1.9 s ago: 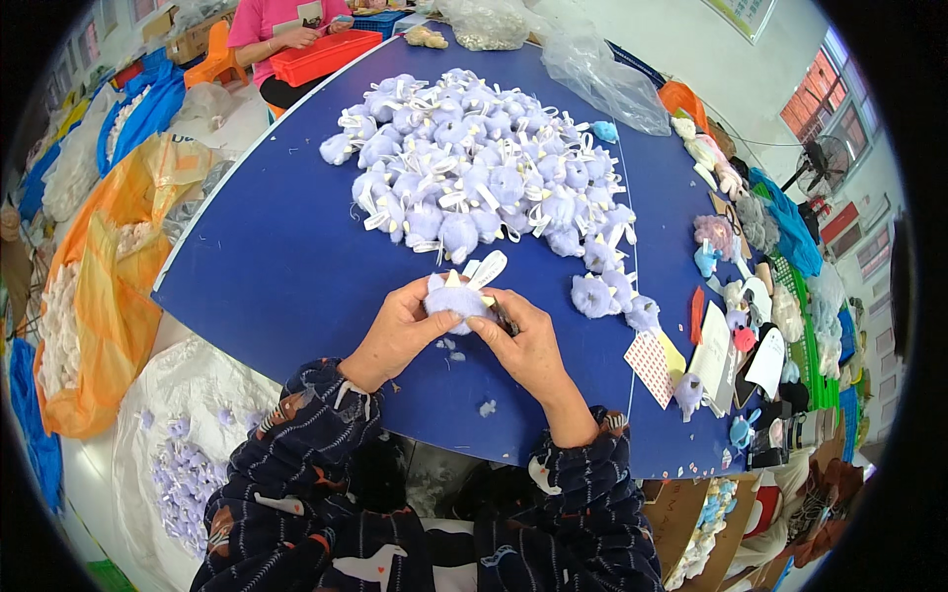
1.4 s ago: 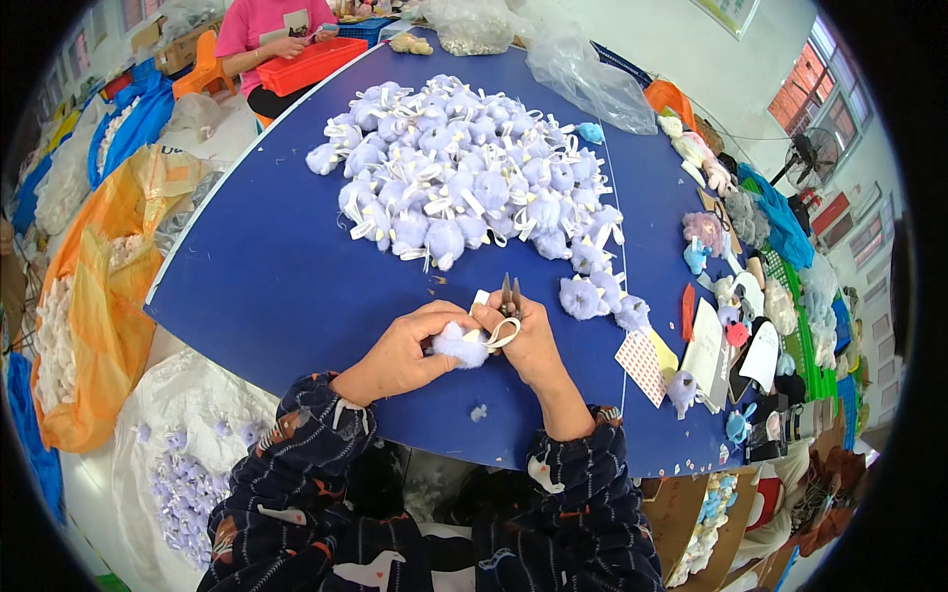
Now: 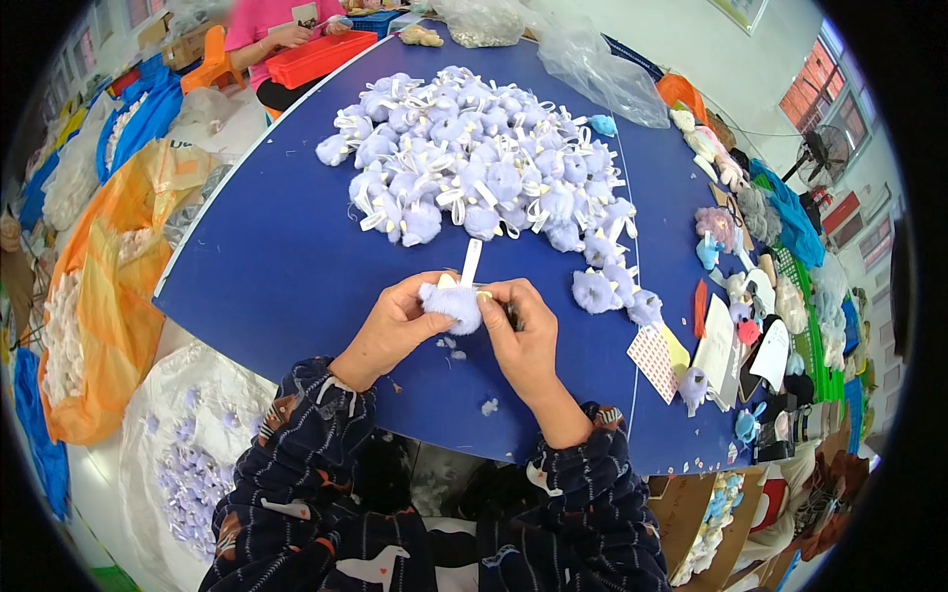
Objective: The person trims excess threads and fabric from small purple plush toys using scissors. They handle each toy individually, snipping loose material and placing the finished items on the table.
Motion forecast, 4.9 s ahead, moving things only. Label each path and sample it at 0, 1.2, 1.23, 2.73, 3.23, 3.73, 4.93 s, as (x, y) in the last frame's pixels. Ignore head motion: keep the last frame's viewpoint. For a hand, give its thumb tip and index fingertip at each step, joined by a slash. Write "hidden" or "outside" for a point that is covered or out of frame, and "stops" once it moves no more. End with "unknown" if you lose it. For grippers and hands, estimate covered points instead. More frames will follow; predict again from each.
small metal thread scissors: (511, 314) (563, 244) (560, 233) (523, 307) (551, 278) (557, 277) (524, 309)
small purple plush toy: (452, 305) (133, 384) (103, 404) hidden hidden hidden hidden
small purple plush toy: hidden (558, 206) (558, 206) (456, 316) (462, 320) (266, 344) hidden
small purple plush toy: hidden hidden hidden (564, 233) (564, 233) (564, 233) (455, 294)
left hand: (451, 317)/(457, 277) (232, 354)/(261, 281) (241, 354)/(287, 283) (462, 339)/(472, 298) (468, 337)/(478, 300) (284, 375)/(319, 329) (460, 311)/(458, 269)
right hand: (481, 300)/(487, 292) (543, 245)/(555, 229) (544, 238)/(558, 217) (478, 312)/(483, 307) (524, 277)/(507, 272) (524, 275)/(528, 270) (489, 304)/(491, 280)

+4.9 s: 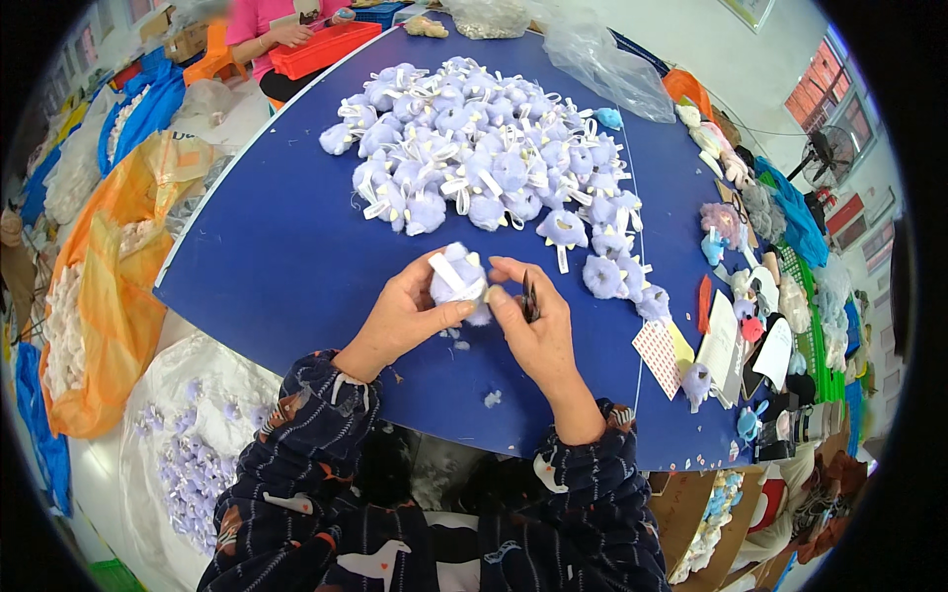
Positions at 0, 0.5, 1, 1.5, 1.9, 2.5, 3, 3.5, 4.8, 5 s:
small metal thread scissors: (529, 299) (536, 289) (556, 275) (523, 306) (509, 299) (522, 286) (522, 294) (562, 254) (518, 299) (520, 285)
small purple plush toy: (459, 283) (467, 292) (472, 285) (475, 276) (472, 278) (471, 292) (476, 290) (185, 447) hidden hidden
small purple plush toy: (561, 228) (561, 228) (561, 228) (561, 228) (561, 228) (561, 228) (561, 228) (561, 228) (477, 280) (480, 277)
left hand: (464, 301)/(462, 258) (448, 284)/(469, 266) (445, 278)/(466, 257) (458, 282)/(470, 270) (459, 281)/(473, 274) (469, 312)/(467, 260) (460, 306)/(473, 268) (342, 260)/(421, 270) (449, 287)/(451, 269) (452, 292)/(452, 272)
right hand: (493, 294)/(495, 269) (499, 283)/(495, 281) (527, 269)/(514, 274) (495, 288)/(504, 275) (477, 298)/(494, 276) (490, 284)/(494, 292) (486, 294)/(490, 286) (554, 258)/(568, 257) (484, 299)/(493, 265) (492, 290)/(494, 263)

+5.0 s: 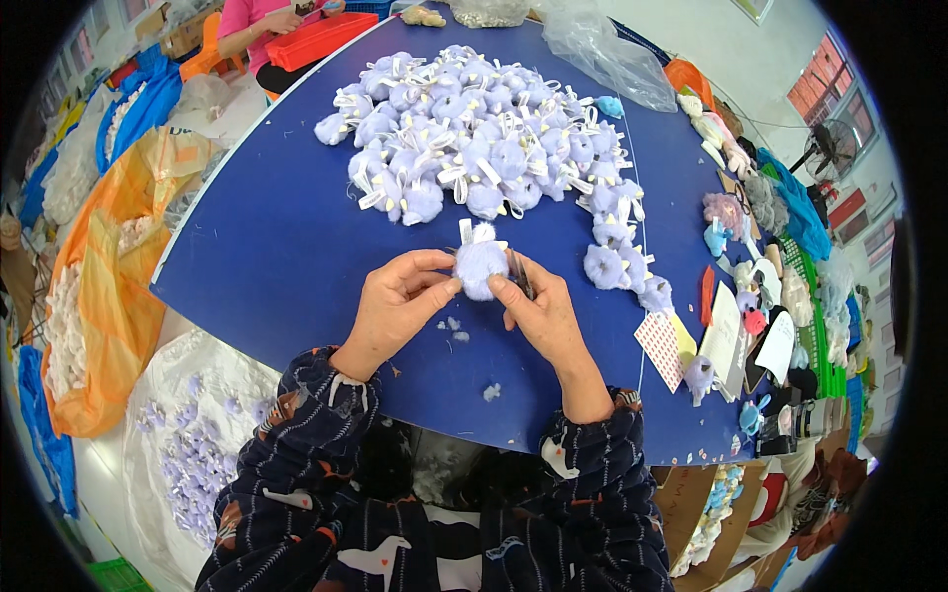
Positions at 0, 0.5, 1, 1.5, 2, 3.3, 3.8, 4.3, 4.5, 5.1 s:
small metal thread scissors: (520, 277) (502, 289) (513, 281) (520, 284) (523, 285) (504, 289) (547, 269) (528, 268) (525, 274) (525, 276)
small purple plush toy: (480, 268) (467, 282) (465, 287) (468, 282) (457, 278) (453, 284) (463, 294) (452, 278) (450, 275) (459, 280)
left hand: (450, 284)/(451, 263) (446, 292)/(451, 258) (440, 293)/(453, 262) (461, 297)/(472, 259) (453, 288)/(461, 255) (449, 269)/(463, 255) (469, 310)/(473, 279) (457, 291)/(459, 252) (453, 288)/(456, 252) (451, 289)/(463, 259)
right hand: (491, 282)/(493, 254) (480, 295)/(482, 269) (484, 292)/(475, 275) (489, 285)/(495, 278) (484, 287)/(491, 277) (466, 291)/(485, 294) (509, 267)/(509, 286) (498, 268)/(491, 267) (492, 274)/(487, 277) (504, 263)/(493, 273)

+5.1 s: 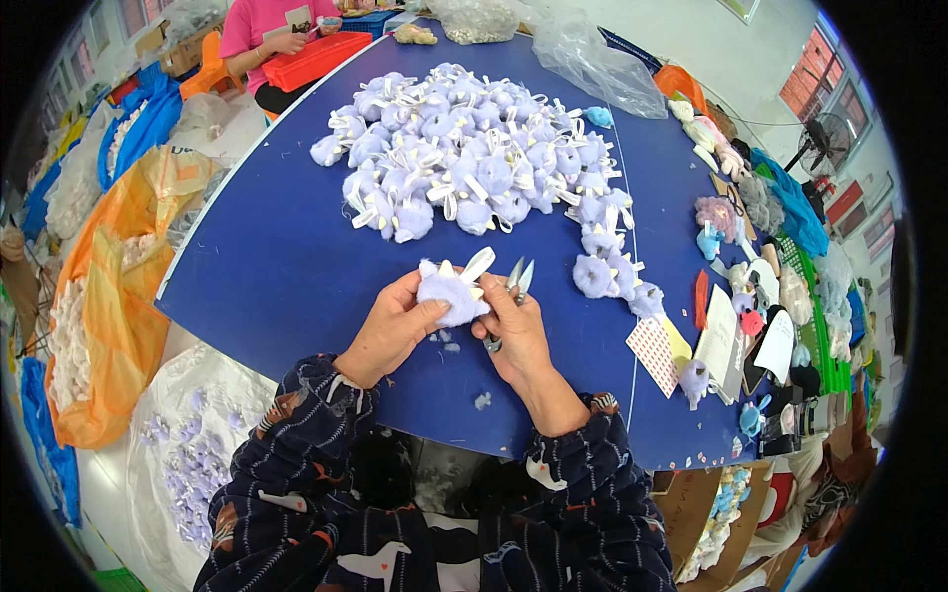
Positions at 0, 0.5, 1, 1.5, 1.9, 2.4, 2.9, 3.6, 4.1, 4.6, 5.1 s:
small metal thread scissors: (514, 289) (519, 284) (498, 242) (534, 282) (531, 290) (504, 305) (483, 319) (462, 339) (511, 204) (506, 250) (511, 309)
small purple plush toy: (452, 295) (413, 258) hidden hidden hidden hidden hidden hidden hidden hidden hidden
small purple plush toy: (474, 216) (474, 216) (474, 216) (464, 310) (442, 285) (447, 300) (454, 280) (160, 336) hidden hidden hidden
small purple plush toy: hidden hidden hidden hidden hidden hidden hidden hidden (498, 188) (487, 234) (473, 302)
left hand: (442, 302)/(453, 274) (392, 272)/(410, 228) (362, 243)/(420, 246) (462, 316)/(468, 273) (440, 294)/(444, 258) (441, 299)/(451, 274) (433, 273)/(457, 262) (245, 264)/(264, 244) (423, 267)/(445, 272) (449, 293)/(449, 267) (461, 313)/(469, 277)
right hand: (493, 277)/(484, 287) (501, 272)/(489, 284) (483, 244)/(495, 229) (496, 283)/(490, 288) (487, 294)/(496, 285) (465, 308)/(472, 280) (459, 313)/(460, 297) (436, 347)/(430, 361) (498, 205)/(509, 182) (487, 247)/(511, 222) (471, 314)/(478, 284)

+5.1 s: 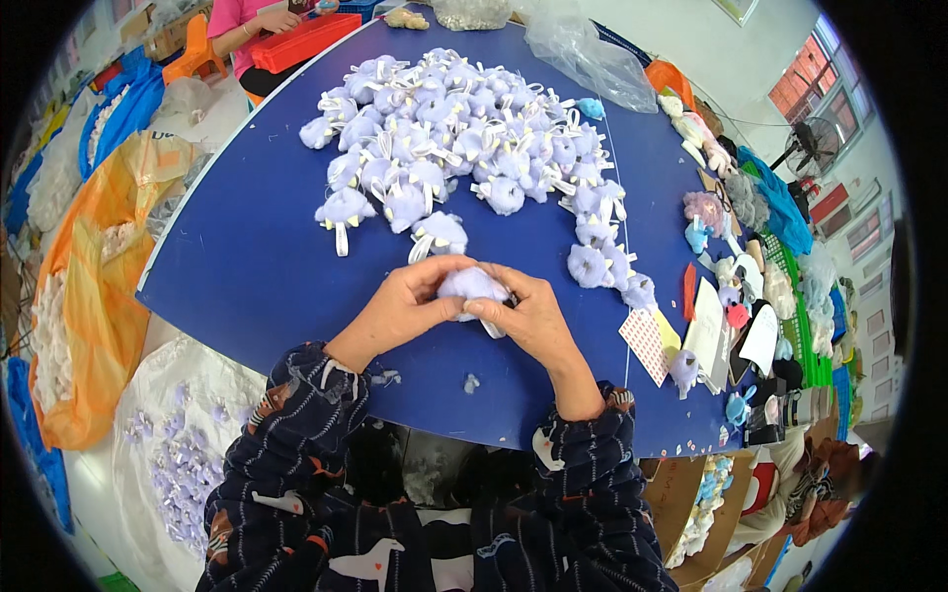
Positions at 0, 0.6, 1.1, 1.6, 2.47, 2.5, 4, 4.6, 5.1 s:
small metal thread scissors: (510, 297) (509, 288) (524, 286) (536, 273) (514, 254) (517, 255) (498, 286) stops
small purple plush toy: (471, 290) (444, 267) (460, 301) (435, 289) hidden hidden hidden hidden hidden
small purple plush toy: (440, 234) (440, 234) (440, 234) (440, 234) (459, 263) (469, 272) (454, 276) (449, 282) (448, 283)
left hand: (460, 301)/(467, 264) (439, 277)/(443, 234) (468, 310)/(477, 291) (427, 276)/(447, 262) (433, 254)/(439, 232) (438, 263)/(445, 239) (430, 268)/(451, 250) (438, 282)/(453, 256) (447, 291)/(457, 262)
right hand: (470, 302)/(476, 271) (470, 288)/(473, 276) (485, 280)/(486, 282) (503, 261)/(489, 266) (484, 255)/(476, 258) (483, 255)/(475, 256) (464, 297)/(476, 269) stops

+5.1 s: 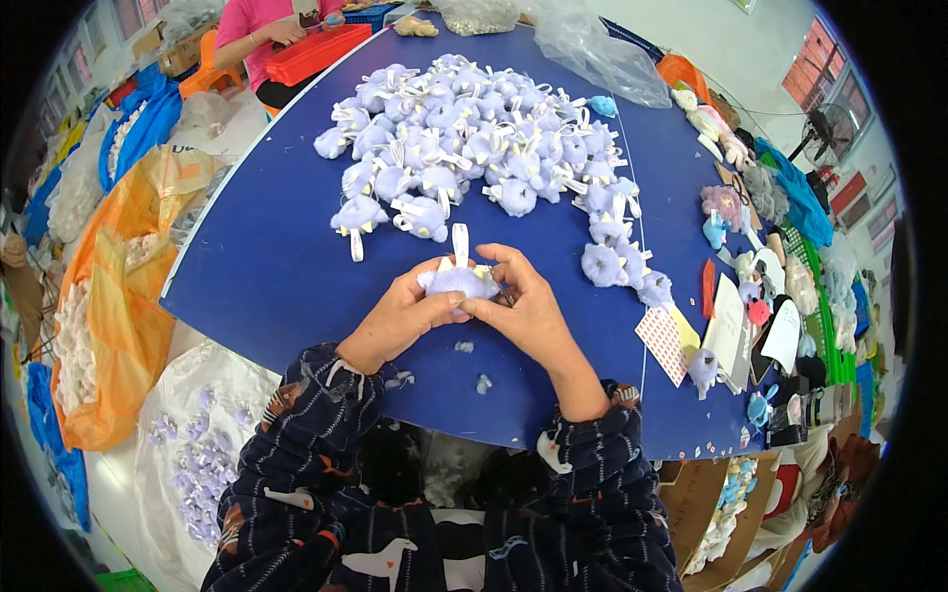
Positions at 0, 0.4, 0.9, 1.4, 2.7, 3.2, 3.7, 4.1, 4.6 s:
small metal thread scissors: (505, 292) (510, 288) (485, 300) (514, 280) (504, 286) (505, 304) (527, 296) (511, 300) (436, 244)
small purple plush toy: (459, 286) (465, 295) (454, 303) (474, 277) (465, 294) (463, 313) (453, 279) (449, 280) hidden
left hand: (456, 293)/(467, 264) (445, 284)/(473, 265) (457, 292)/(478, 269) (454, 295)/(461, 258) (450, 306)/(468, 288) (460, 327)/(476, 296) (447, 288)/(451, 253) (451, 283)/(453, 257) (291, 243)/(337, 236)
right hand: (470, 300)/(480, 269) (481, 307)/(487, 278) (464, 316)/(480, 292) (482, 287)/(485, 272) (479, 301)/(478, 287) (480, 318)/(488, 309) (486, 292)/(493, 269) (481, 293)/(485, 291) (425, 247)/(436, 226)

